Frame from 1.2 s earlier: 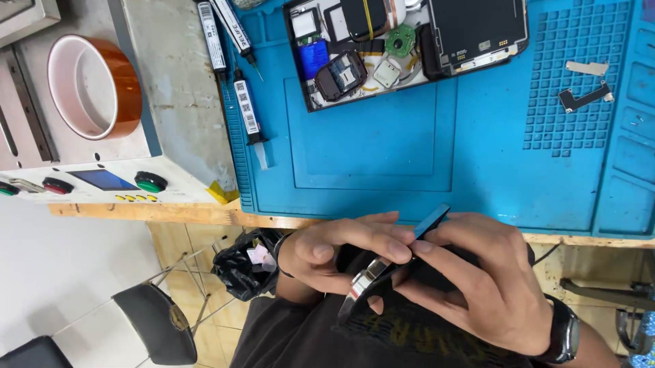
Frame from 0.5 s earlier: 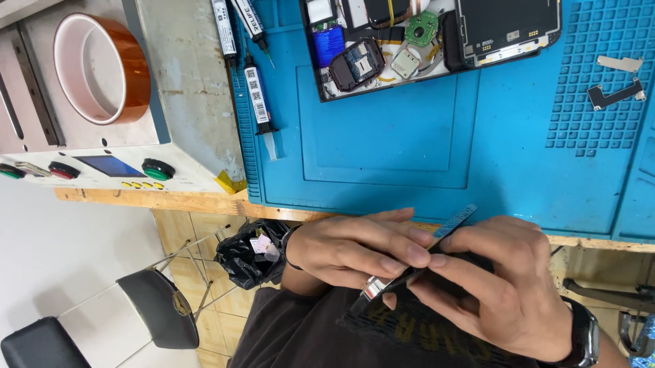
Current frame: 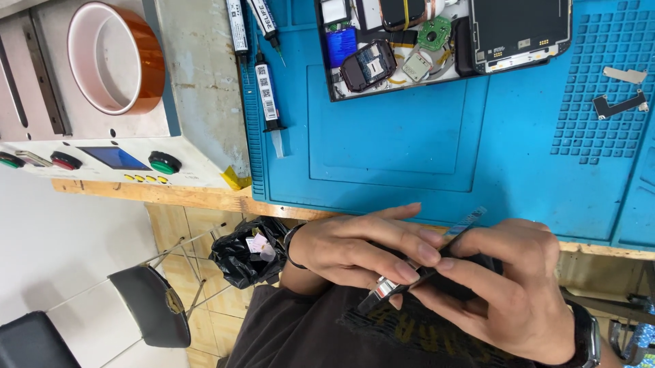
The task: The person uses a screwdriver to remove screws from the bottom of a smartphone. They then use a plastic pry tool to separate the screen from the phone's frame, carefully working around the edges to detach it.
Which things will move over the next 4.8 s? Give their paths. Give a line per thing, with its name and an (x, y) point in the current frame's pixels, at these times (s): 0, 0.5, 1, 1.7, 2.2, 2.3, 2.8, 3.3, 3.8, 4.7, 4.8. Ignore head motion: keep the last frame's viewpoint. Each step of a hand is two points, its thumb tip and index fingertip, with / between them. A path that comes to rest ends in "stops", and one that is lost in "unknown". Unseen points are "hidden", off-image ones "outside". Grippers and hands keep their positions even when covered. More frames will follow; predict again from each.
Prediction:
black smartphone with silver frame: (414, 268) (415, 265) (409, 280) (423, 328) (425, 322) (427, 316) (435, 305) (433, 302) (428, 302) (432, 300) (433, 301)
light blue pry tool with metal blade: hidden hidden outside outside outside outside (448, 360) (438, 335) (425, 324) (438, 280) (439, 285)
left hand: (389, 294)/(407, 273) (380, 286)/(409, 268) (401, 328)/(419, 231) (384, 326)/(455, 245) (388, 327)/(458, 263) (391, 327)/(460, 265) (400, 327)/(465, 264) (404, 325)/(467, 262) (403, 318)/(467, 254) (403, 305)/(481, 237) (404, 305)/(479, 235)
right hand: (407, 288)/(430, 266) (402, 292)/(428, 268) (452, 294)/(497, 210) outside unknown

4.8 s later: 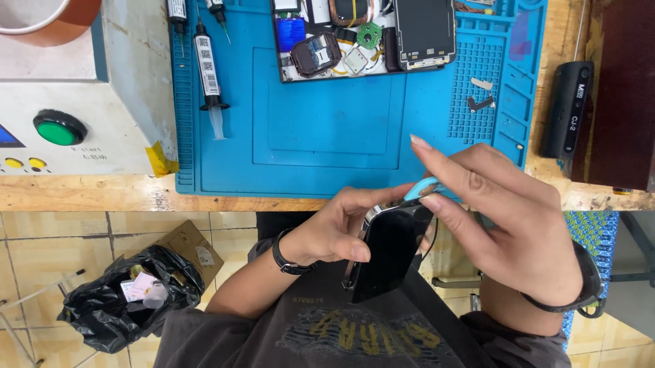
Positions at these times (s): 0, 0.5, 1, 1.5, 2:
black smartphone with silver frame: (388, 248) (377, 239) (372, 245) (370, 257) (373, 211)
light blue pry tool with metal blade: (422, 190) outside outside stops
left hand: (367, 254)/(413, 190) (350, 216)/(405, 168) (395, 212)/(431, 183) (416, 212)/(420, 219) (425, 176)/(420, 200)
right hand: (428, 198)/(423, 147) (548, 3)/outside (438, 260)/(464, 205) (447, 235)/(413, 234) (435, 202)/(410, 196)

